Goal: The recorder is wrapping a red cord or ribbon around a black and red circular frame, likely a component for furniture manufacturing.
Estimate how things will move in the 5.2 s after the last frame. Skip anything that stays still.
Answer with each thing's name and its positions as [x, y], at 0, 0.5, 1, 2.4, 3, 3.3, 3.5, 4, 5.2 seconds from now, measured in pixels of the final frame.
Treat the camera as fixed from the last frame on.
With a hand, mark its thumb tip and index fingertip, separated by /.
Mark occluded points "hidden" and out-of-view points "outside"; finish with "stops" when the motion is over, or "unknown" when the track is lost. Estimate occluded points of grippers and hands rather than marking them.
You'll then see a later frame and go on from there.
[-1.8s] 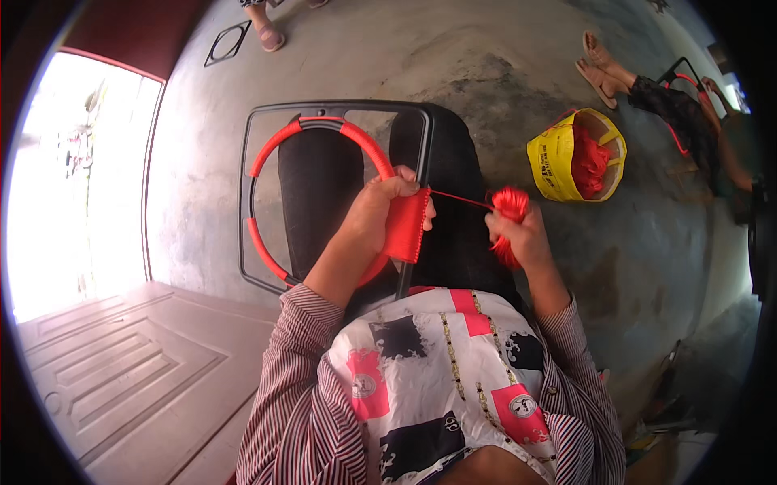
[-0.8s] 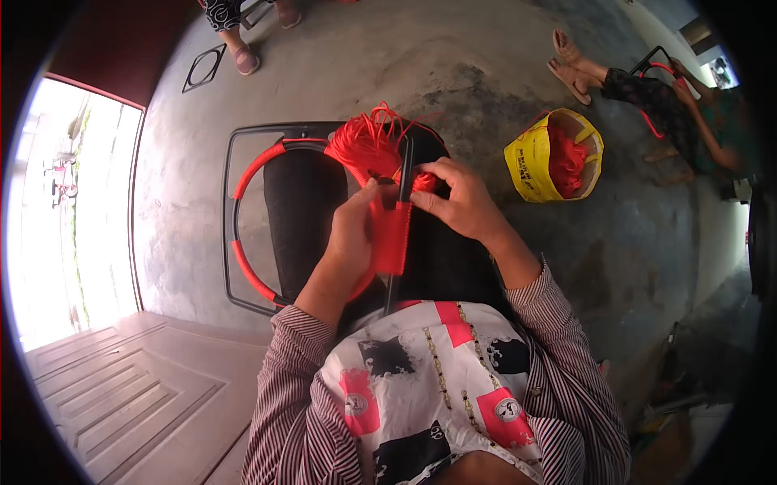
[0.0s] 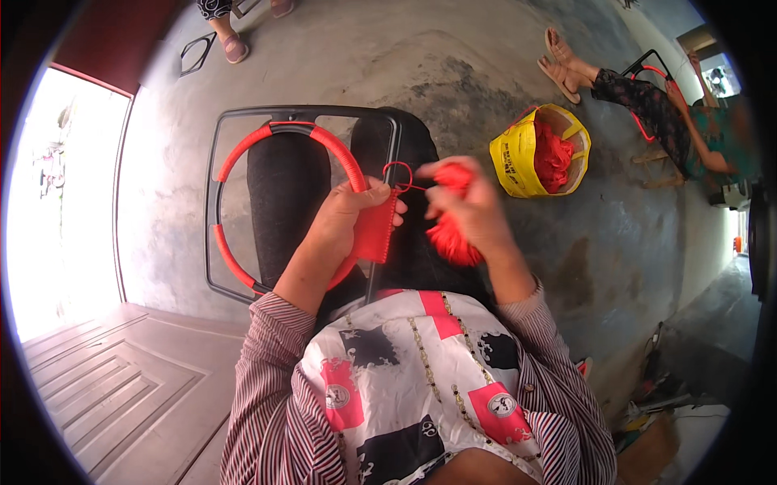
black square frame with red-wrapped ring: [299, 204] [302, 193] [284, 202] [285, 202] [290, 197] [288, 200] [287, 200] [285, 198] [278, 201]
bundle of red cord: [454, 215] [520, 215] [543, 97] [409, 191] [390, 167] [384, 163] [385, 166] [405, 184] [440, 204]
left hand: [386, 187]/[385, 190] [386, 170]/[386, 174] [358, 181]/[356, 185] [370, 187]/[373, 191] [381, 188]/[383, 191] [378, 187]/[379, 190] [378, 189]/[381, 193] [375, 190]/[380, 192] [364, 181]/[365, 187]
right hand: [457, 181]/[456, 168] [523, 181]/[519, 172] [565, 60]/[525, 37] [389, 190]/[396, 135] [377, 168]/[383, 108] [363, 157]/[372, 102] [365, 161]/[361, 129] [416, 177]/[417, 155] [421, 205]/[420, 199]

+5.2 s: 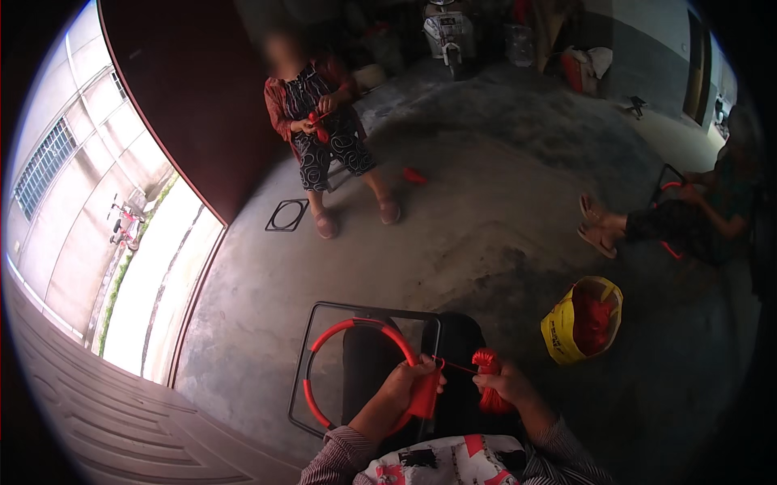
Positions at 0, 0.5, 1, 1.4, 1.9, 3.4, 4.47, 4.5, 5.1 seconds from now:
black square frame with red-wrapped ring: [364, 370] [366, 368] [369, 373] [380, 374] [377, 373] [376, 376] [377, 375] [379, 375] [387, 375]
bundle of red cord: [490, 380] [496, 394] [518, 377] [454, 338] [427, 331] [567, 368] [605, 337] [580, 346] [457, 338]
left hand: [432, 363]/[433, 368] [433, 358]/[437, 362] [432, 366]/[436, 363] [414, 360]/[412, 335] [416, 348]/[441, 349] [443, 360]/[443, 368] [444, 361]/[444, 367] [443, 360]/[443, 367] [455, 370]/[454, 374]
right hand: [475, 381]/[475, 376] [482, 394]/[483, 386] [512, 363]/[515, 353] [463, 337]/[450, 324] [461, 361]/[468, 338] [597, 341]/[578, 326] [634, 333]/[621, 319] [604, 345]/[591, 328] [454, 354]/[449, 316]

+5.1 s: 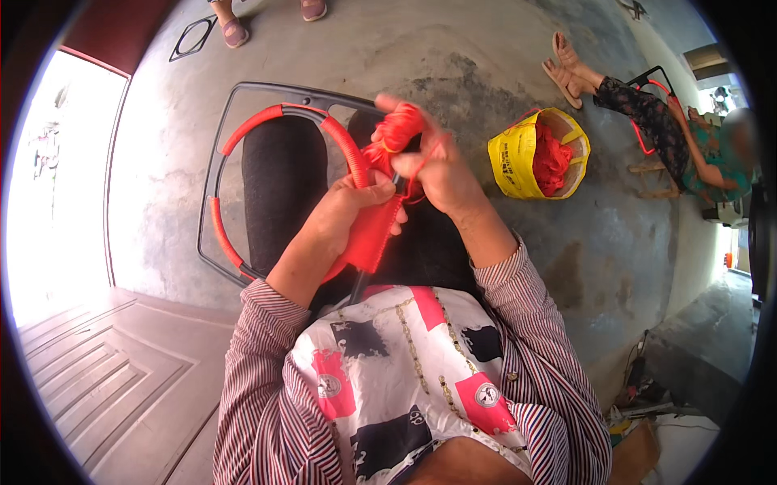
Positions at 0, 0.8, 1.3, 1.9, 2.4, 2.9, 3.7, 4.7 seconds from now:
bundle of red cord: [393, 137] [564, 218] [451, 225] [421, 137] [373, 131] [611, 224] [527, 201] [426, 201]
left hand: [390, 183]/[388, 189] [367, 167]/[365, 173] [369, 169]/[371, 170] [347, 168]/[345, 134] [351, 152]/[382, 164] [378, 174]/[382, 181] [371, 168]/[375, 173] [372, 175]/[376, 177]
right hand: [388, 159]/[382, 107] [574, 198]/[572, 201] [438, 234]/[448, 237] [385, 145]/[379, 134] [410, 173]/[418, 162] [634, 203]/[624, 188] [524, 189]/[522, 173] [444, 213]/[443, 186]

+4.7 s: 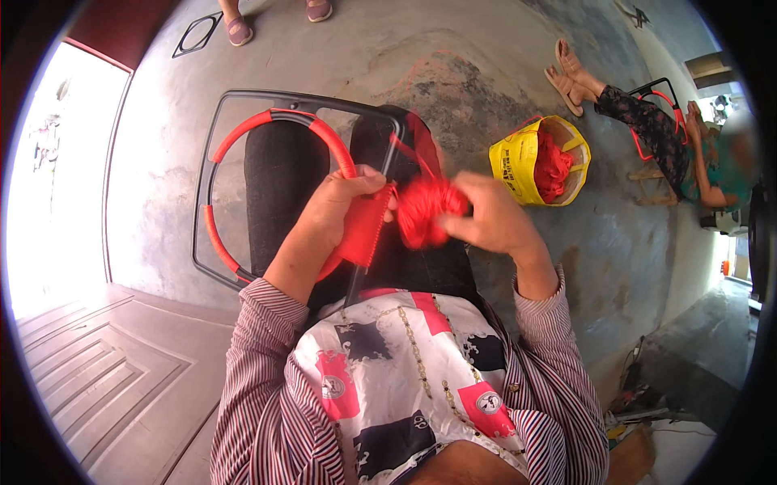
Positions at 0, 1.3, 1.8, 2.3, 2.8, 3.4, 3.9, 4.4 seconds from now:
bundle of red cord: [432, 206] [488, 189] [405, 124] [442, 160] [525, 199] [475, 236] [450, 260] [533, 211]
left hand: [380, 177]/[385, 179] [372, 172]/[378, 168] [337, 154]/[356, 136] [356, 156]/[382, 161] [385, 176]/[385, 179] [366, 163]/[374, 158] [359, 149]/[362, 174] [385, 166]/[391, 180]
right hand: [450, 219]/[450, 192] [483, 170]/[482, 158] [402, 137]/[417, 109] [481, 172]/[474, 147] [522, 182]/[514, 165] [462, 230]/[466, 208] [452, 253]/[449, 237] [544, 199]/[532, 179]

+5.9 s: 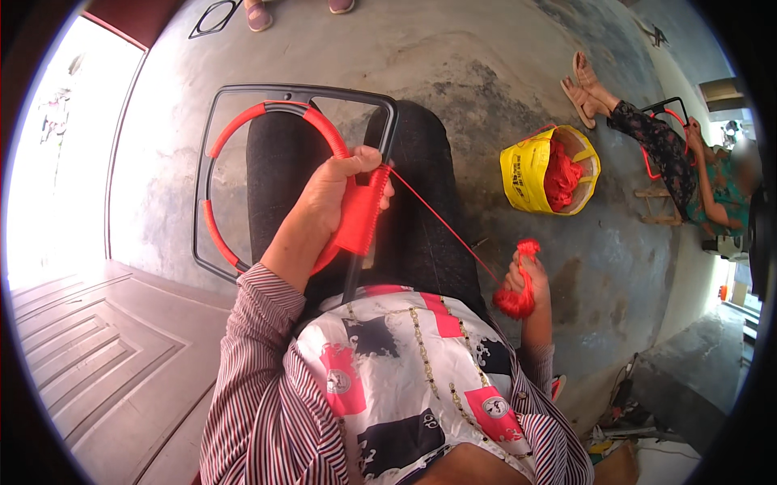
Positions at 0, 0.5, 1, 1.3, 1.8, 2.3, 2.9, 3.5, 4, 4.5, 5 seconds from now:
black square frame with red-wrapped ring: [289, 190] [299, 189] [297, 187] [303, 183] [305, 188] [301, 188] [299, 185] [273, 192] [266, 187] [279, 176] [285, 173]
bundle of red cord: [520, 281] [446, 164] [388, 126] [385, 134] [387, 135] [514, 198] [459, 212] [422, 278] [430, 271] [429, 263] [431, 256]
left hand: [375, 155]/[374, 161] [356, 157]/[351, 123] [346, 141]/[375, 133] [345, 141]/[378, 137] [347, 136]/[387, 133] [394, 169]/[403, 178] [399, 164]/[402, 178] [361, 159]/[368, 163] [357, 143]/[355, 145] [375, 145]/[376, 147] [385, 151]/[385, 155]
right hand: [529, 250]/[519, 255] [437, 142]/[435, 121] [512, 230]/[428, 191] [574, 342]/[430, 283] [457, 167]/[448, 155] [553, 207]/[546, 169] [442, 204]/[447, 197] [402, 279]/[403, 267] [407, 269]/[410, 259] [408, 262]/[411, 250] [410, 251]/[412, 240]

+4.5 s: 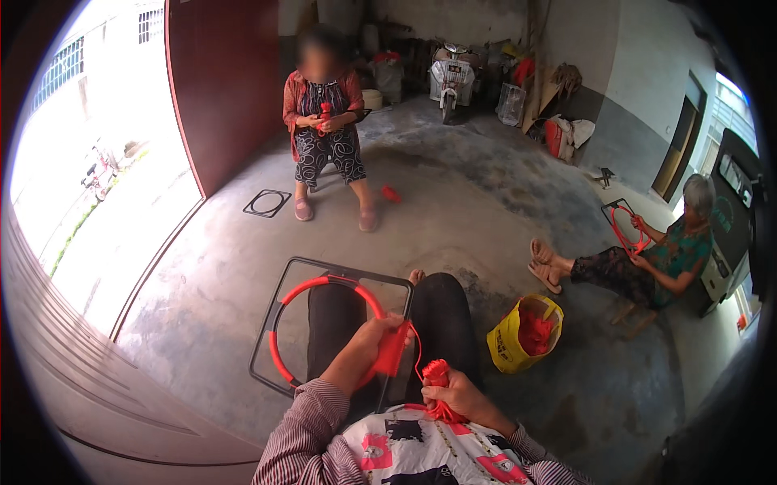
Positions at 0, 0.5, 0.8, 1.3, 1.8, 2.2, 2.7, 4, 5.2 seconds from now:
black square frame with red-wrapped ring: [333, 332] [337, 331] [345, 331] [352, 331] stops
left hand: [400, 318]/[400, 321] [405, 323]/[405, 327] [412, 331]/[415, 335] [417, 334]/[417, 338] [418, 337]/[422, 343] [425, 337]/[427, 343] stops
right hand: [424, 390]/[425, 384] [424, 387]/[425, 382] [428, 384]/[428, 382] [435, 380]/[433, 376] [434, 380]/[432, 377] [437, 378]/[435, 373] [437, 376]/[433, 367] stops

